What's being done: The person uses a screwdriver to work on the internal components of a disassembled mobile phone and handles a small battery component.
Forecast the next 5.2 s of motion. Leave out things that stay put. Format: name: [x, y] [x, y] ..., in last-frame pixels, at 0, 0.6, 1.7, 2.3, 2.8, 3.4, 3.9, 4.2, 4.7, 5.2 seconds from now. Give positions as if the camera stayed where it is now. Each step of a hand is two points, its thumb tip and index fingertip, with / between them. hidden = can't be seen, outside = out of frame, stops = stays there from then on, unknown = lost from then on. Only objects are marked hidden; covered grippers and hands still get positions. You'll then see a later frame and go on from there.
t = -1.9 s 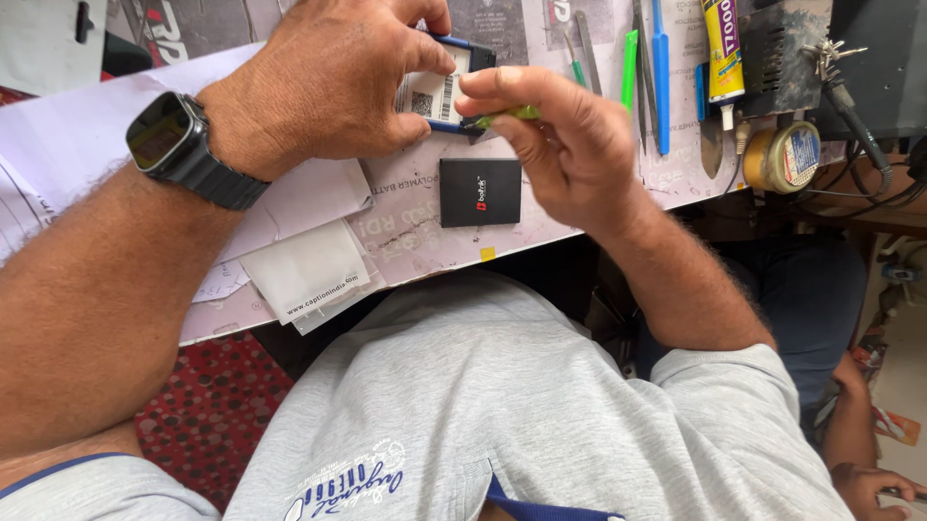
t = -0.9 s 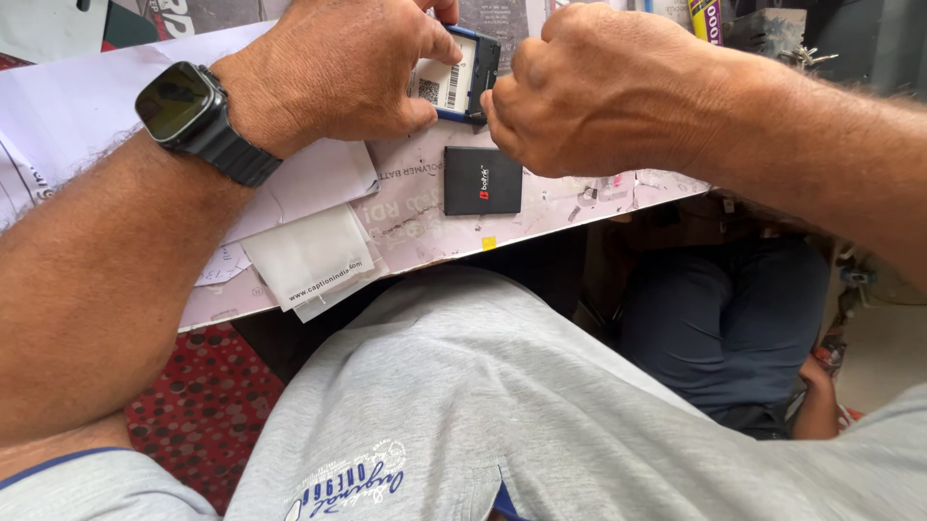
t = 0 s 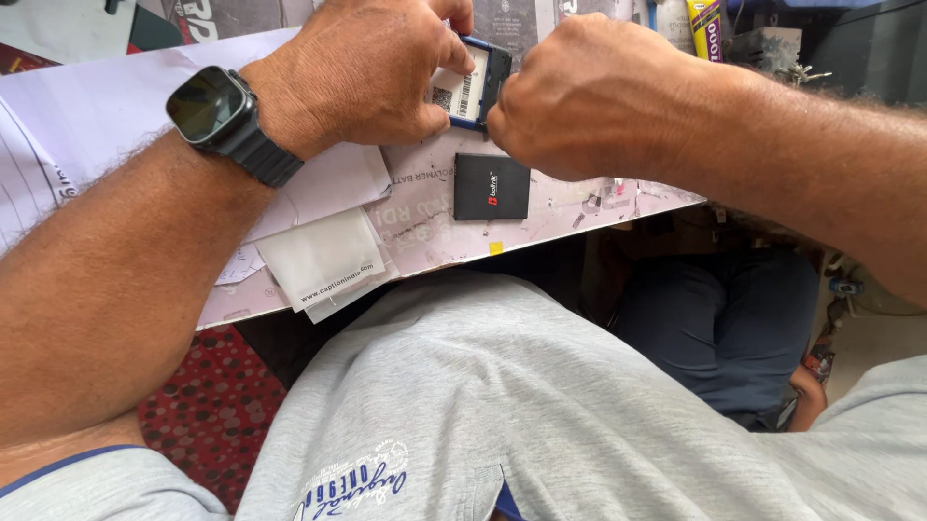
lime green precision screwdriver: hidden [574, 24] outside outside outside outside outside outside [618, 104] [583, 102]
left hand: [439, 111]/[461, 67] outside outside [502, 37]/[492, 2] [489, 17]/[478, 13] [486, 25]/[475, 17] [483, 21]/[471, 27] [478, 47]/[473, 16] [451, 113]/[489, 67] [452, 106]/[480, 67]
right hand: [538, 129]/[541, 111] [581, 28]/outside outside outside outside outside outside outside [588, 113]/[684, 60] [553, 111]/[626, 57]

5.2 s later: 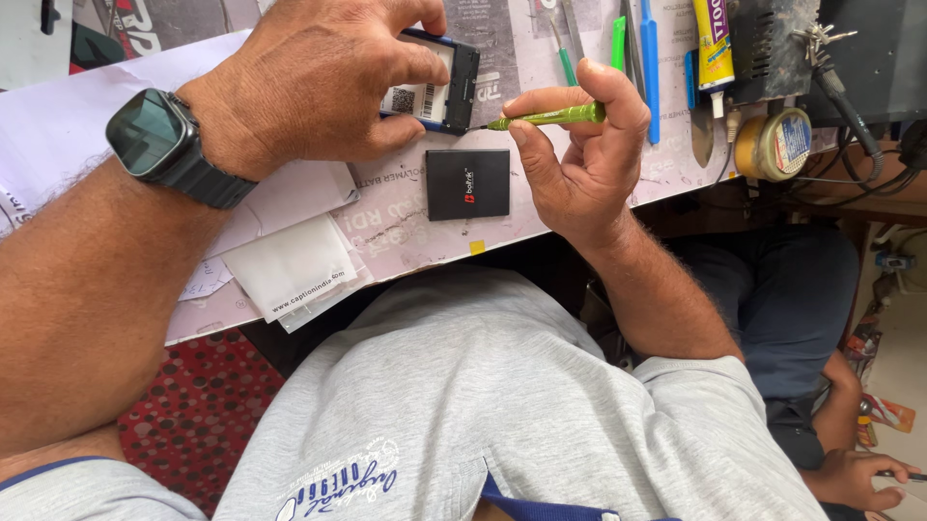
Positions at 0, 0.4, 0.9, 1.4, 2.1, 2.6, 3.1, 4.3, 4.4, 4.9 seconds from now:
lime green precision screwdriver: [546, 117] [547, 116] [544, 117] [543, 118] [501, 133] [516, 127] [517, 124] [535, 121] [539, 110] [507, 115]
right hand: [517, 125]/[587, 69] [520, 124]/[587, 71] [518, 125]/[584, 72] [516, 127]/[580, 75] [498, 146]/[511, 98] [497, 141]/[516, 85] [501, 137]/[514, 79] [497, 129]/[516, 76] [495, 122]/[518, 60] [525, 134]/[519, 121]

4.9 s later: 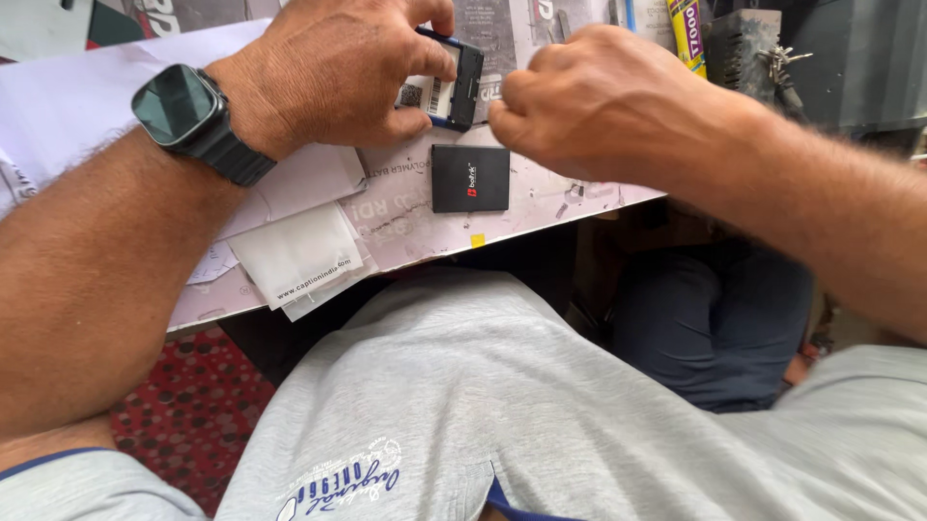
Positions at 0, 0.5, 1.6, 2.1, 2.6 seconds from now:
lime green precision screwdriver: [515, 108] [491, 113] [525, 100] hidden hidden
opened blue and black smartphone: [413, 82] [421, 82] [375, 78] [389, 78] [446, 42]
left hand: [420, 114]/[448, 80] [410, 104]/[431, 70] unknown
right hand: [530, 127]/[525, 114] [498, 118]/[502, 112] [521, 103]/[533, 87] [447, 146]/[453, 40] [514, 66]/[497, 73]

